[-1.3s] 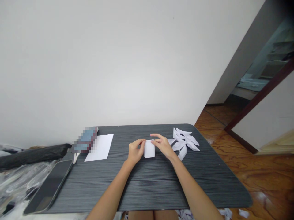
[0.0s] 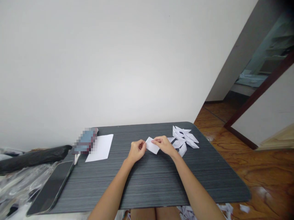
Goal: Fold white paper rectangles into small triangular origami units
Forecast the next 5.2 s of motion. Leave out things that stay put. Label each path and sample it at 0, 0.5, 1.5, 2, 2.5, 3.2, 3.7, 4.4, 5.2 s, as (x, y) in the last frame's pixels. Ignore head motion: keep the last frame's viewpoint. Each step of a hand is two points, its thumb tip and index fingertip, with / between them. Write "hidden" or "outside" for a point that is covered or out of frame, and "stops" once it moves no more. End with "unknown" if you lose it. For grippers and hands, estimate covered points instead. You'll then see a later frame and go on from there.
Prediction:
left hand: (147, 144)/(147, 148) (143, 138)/(144, 144) (150, 151)/(151, 148) (148, 143)/(148, 142) (146, 142)/(147, 137) (148, 142)/(147, 136) (149, 148)/(152, 142) (148, 143)/(147, 151) (146, 142)/(146, 148)
right hand: (151, 142)/(151, 146) (150, 140)/(151, 147) (154, 140)/(153, 144) (151, 141)/(150, 140) (152, 138)/(153, 140) (152, 139)/(155, 139) (153, 140)/(152, 135) (152, 144)/(152, 150) (152, 145)/(149, 147)

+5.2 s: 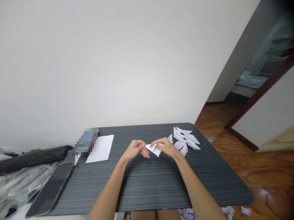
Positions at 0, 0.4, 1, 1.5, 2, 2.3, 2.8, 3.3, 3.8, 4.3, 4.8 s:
white paper origami piece: (154, 149) (154, 149) (153, 149) (151, 146) (148, 144) (148, 144) (148, 152) (149, 154) (150, 150) stops
left hand: (147, 143)/(148, 149) (150, 145)/(149, 151) (149, 146)/(150, 152) (141, 139)/(145, 135) (145, 142)/(146, 140) (146, 142)/(146, 141) (147, 144)/(145, 142) (152, 161)/(152, 149) (148, 156)/(150, 147) (147, 153)/(148, 147) unknown
right hand: (154, 146)/(150, 148) (155, 146)/(149, 145) (152, 145)/(150, 149) (153, 140)/(151, 143) (148, 143)/(148, 140) (149, 143)/(148, 141) (149, 146)/(149, 143) (150, 150)/(148, 150) (153, 154)/(147, 149) (156, 151)/(149, 147) (153, 150)/(148, 146)

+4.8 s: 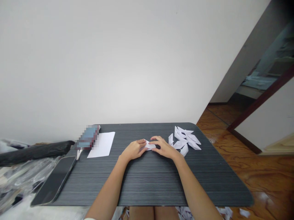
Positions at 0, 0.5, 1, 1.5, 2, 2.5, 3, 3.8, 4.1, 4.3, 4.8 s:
right hand: (153, 148)/(149, 144) (150, 145)/(146, 146) (152, 144)/(154, 147) (152, 145)/(148, 144) (156, 151)/(149, 145) (149, 150)/(147, 146) (148, 149)/(149, 151) (154, 147)/(150, 147) (154, 156)/(147, 150) (156, 156)/(150, 149) (156, 152)/(154, 153)

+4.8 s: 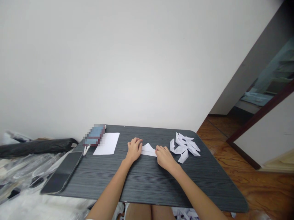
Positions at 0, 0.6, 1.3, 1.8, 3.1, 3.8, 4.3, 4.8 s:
white paper origami piece: (148, 150) (150, 147) (149, 147) (150, 147) (150, 136) (150, 141) (150, 143) (152, 145)
left hand: (141, 145)/(144, 143) (146, 147)/(146, 148) (144, 148)/(145, 147) (148, 152)/(151, 152) (144, 137)/(145, 138) (144, 139)/(146, 138) (144, 141)/(146, 140) (146, 142)/(148, 140)
right hand: (158, 154)/(156, 155) (153, 147)/(152, 149) (154, 147)/(153, 147) (154, 153)/(150, 152) (155, 138)/(153, 138) (155, 141)/(152, 136) (158, 140)/(155, 137) (158, 143)/(155, 141)

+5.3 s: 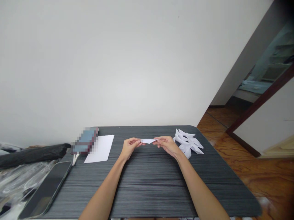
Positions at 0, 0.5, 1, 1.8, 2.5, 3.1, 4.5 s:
left hand: (141, 142)/(142, 141) (140, 141)/(140, 141) (141, 148)/(142, 149) (148, 145)/(148, 144) (149, 142)/(149, 143) (148, 140)/(148, 135) (147, 138)/(151, 141)
right hand: (157, 141)/(154, 139) (155, 141)/(154, 145) (155, 145)/(153, 147) (157, 143)/(155, 140) (149, 140)/(146, 141) (152, 140)/(149, 135) (155, 142)/(151, 140)

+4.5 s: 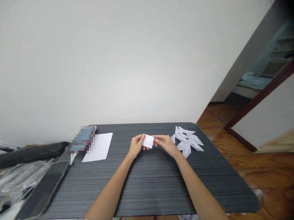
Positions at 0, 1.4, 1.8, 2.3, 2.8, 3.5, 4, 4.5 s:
left hand: (146, 135)/(150, 139) (152, 141)/(148, 133) (144, 137)/(145, 131) (148, 143)/(150, 139) (147, 140)/(148, 139) (147, 139)/(148, 139) (149, 141)/(148, 141) (151, 141)/(146, 143)
right hand: (154, 140)/(150, 137) (152, 140)/(156, 142) (152, 142)/(154, 137) (155, 145)/(153, 137) (156, 140)/(155, 137) (156, 141)/(158, 141) stops

